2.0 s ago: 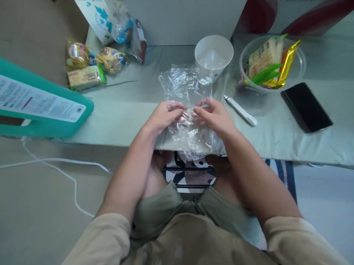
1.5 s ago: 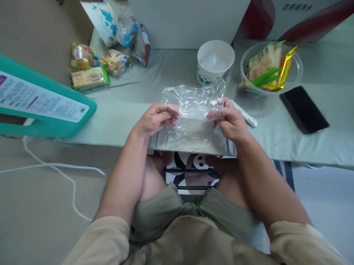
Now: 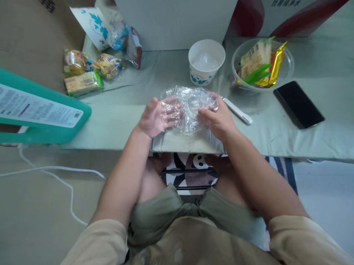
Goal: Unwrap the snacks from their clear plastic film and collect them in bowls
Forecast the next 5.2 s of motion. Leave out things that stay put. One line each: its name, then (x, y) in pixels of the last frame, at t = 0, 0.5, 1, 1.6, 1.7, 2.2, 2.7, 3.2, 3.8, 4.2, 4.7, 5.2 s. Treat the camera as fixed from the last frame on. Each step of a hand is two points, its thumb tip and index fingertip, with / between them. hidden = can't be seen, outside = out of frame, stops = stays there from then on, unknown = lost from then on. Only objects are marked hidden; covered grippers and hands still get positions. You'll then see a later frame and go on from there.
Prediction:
clear plastic film: (187, 109) (188, 110) (188, 120) (193, 115) (194, 114) (172, 82) hidden hidden hidden hidden hidden hidden
clear plastic film: (133, 46) (133, 46) (133, 46) (133, 46) (133, 46) (133, 46) (133, 46) (131, 38) (187, 104) (186, 100) (177, 98) (175, 92)
brown snack packet: (136, 48) (136, 48) (136, 48) (136, 48) (136, 48) (136, 48) (136, 48) (133, 41) (190, 106) (189, 101) (176, 99) (174, 90)
white utility knife: (238, 111) (238, 111) (238, 111) (238, 111) (238, 111) (238, 111) (238, 111) (238, 111) (238, 111) (238, 111) (231, 107) (200, 115)
left hand: (166, 98)/(174, 101) (174, 105)/(172, 105) (164, 109)/(169, 115) (193, 114)/(188, 103) (200, 115)/(197, 104) (172, 90)/(169, 91) unknown
right hand: (196, 110)/(203, 95) (200, 106)/(202, 109) (209, 108)/(206, 111) (195, 115)/(202, 115) (196, 113)/(202, 115) (201, 109)/(198, 111) (199, 106)/(198, 111) (190, 111)/(188, 116) (194, 114)/(194, 102) (201, 120)/(188, 114) (227, 112)/(226, 111) (197, 117)/(197, 125)

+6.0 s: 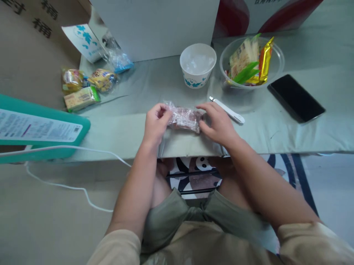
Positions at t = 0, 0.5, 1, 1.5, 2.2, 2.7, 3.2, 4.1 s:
clear plastic film: (180, 117) (178, 119) (181, 118) (184, 139) (180, 138) (186, 130) (191, 130) (176, 126)
brown snack packet: (184, 119) (185, 123) (179, 117) (182, 123) (180, 123) (290, 52) (284, 54) (274, 59)
left hand: (172, 112)/(170, 111) (153, 113)/(152, 110) (164, 123)/(164, 123) (170, 138)/(167, 123) (167, 119)/(168, 121) (165, 107)/(166, 112) (172, 107)/(172, 113) (159, 112)/(160, 108)
right hand: (203, 122)/(194, 109) (212, 117)/(208, 120) (204, 121)/(200, 120) (205, 132)/(201, 126) (186, 130)/(177, 116) (295, 68)/(282, 65) unknown

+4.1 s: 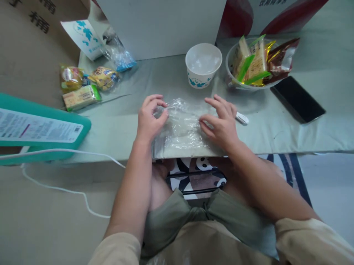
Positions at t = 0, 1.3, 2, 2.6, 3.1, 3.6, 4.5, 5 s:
clear plastic film: (183, 125) (174, 124) (180, 129) (185, 124) (199, 114) (196, 129) (192, 129) (192, 126)
left hand: (163, 111)/(165, 107) (148, 108)/(138, 111) (152, 115)/(149, 116) (156, 108)/(153, 113) (177, 108)/(182, 117) (195, 126)/(178, 120) (185, 131)/(183, 114) (180, 124)/(178, 125)
right hand: (202, 121)/(199, 117) (201, 135)/(200, 136) (204, 127)/(204, 134) (207, 127)/(213, 131) (202, 134)/(204, 116) (205, 132)/(197, 118) (201, 126)/(197, 114) (200, 126)/(200, 106)

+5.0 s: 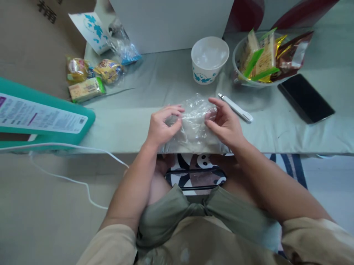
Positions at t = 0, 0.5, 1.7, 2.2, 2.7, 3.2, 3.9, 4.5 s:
clear plastic film: (195, 121) (191, 126) (196, 115) (203, 110) (202, 55) hidden hidden hidden
brown snack packet: (294, 54) (294, 54) (294, 54) (294, 54) (294, 54) (294, 54) (294, 54) outside
white paper bowl with blue leaves: (210, 60) (210, 60) (210, 60) (210, 60) (210, 60) (210, 60) (203, 54) outside
clear plastic bowl of snacks: (266, 60) (266, 60) (266, 60) (266, 60) (266, 60) (266, 60) (262, 59) outside
left hand: (182, 119)/(180, 120) (177, 106)/(171, 107) (174, 111)/(168, 104) (203, 107)/(199, 106) (203, 60)/(202, 61) (218, 55)/(208, 64) (205, 63)/(199, 64) outside
right hand: (202, 122)/(204, 101) (207, 112)/(208, 114) (208, 117)/(214, 109) (215, 108)/(209, 111) (227, 95)/(222, 101) (236, 83)/(229, 88) (250, 85)/(250, 84) outside

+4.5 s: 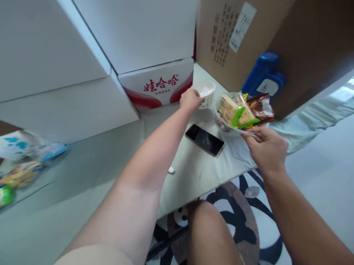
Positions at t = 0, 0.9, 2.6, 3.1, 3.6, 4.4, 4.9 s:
brown snack packet: (261, 108) (208, 74) stops
white paper bowl with blue leaves: (205, 94) (197, 68) hidden hidden hidden hidden hidden
clear plastic bowl of snacks: (241, 116) (203, 80) stops
pink translucent bowl: hidden hidden (44, 118) (15, 128) outside (148, 122) (158, 128)
film-wrapped orange snack bar: hidden hidden hidden hidden outside (81, 150) (81, 150)
film-wrapped multicolored snack packet: hidden hidden (46, 111) hidden hidden (43, 176) (43, 176)
left hand: (202, 101)/(199, 98) (163, 120)/(165, 115) (17, 221)/(25, 232) outside/(6, 236) (4, 221)/(11, 224) (83, 186)/(80, 191) (65, 193)/(65, 197)
right hand: (242, 132)/(243, 133) (199, 108)/(200, 96) (31, 127)/(43, 128) unknown

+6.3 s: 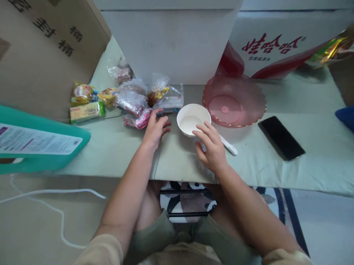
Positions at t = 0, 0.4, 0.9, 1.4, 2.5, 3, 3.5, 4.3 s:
white utility knife: (226, 144) (226, 144) (226, 144) (226, 144) (226, 144) (226, 144) (222, 137) (206, 133)
film-wrapped blue and white snack: (170, 101) (170, 101) (162, 105) (154, 119) (180, 144) (186, 152) (181, 142) (189, 147)
left hand: (167, 117)/(163, 111) (160, 102)/(158, 100) (159, 106)/(150, 110) (147, 125)/(136, 113) (182, 157)/(177, 126) (189, 167)/(189, 151) (186, 150)/(184, 145) (191, 153)/(190, 146)
right hand: (200, 141)/(190, 133) (222, 130)/(220, 117) (219, 134)/(217, 126) (205, 148)/(202, 139) (182, 164)/(181, 159) (183, 149)/(195, 153) (222, 144)/(224, 140) (206, 141)/(201, 138)

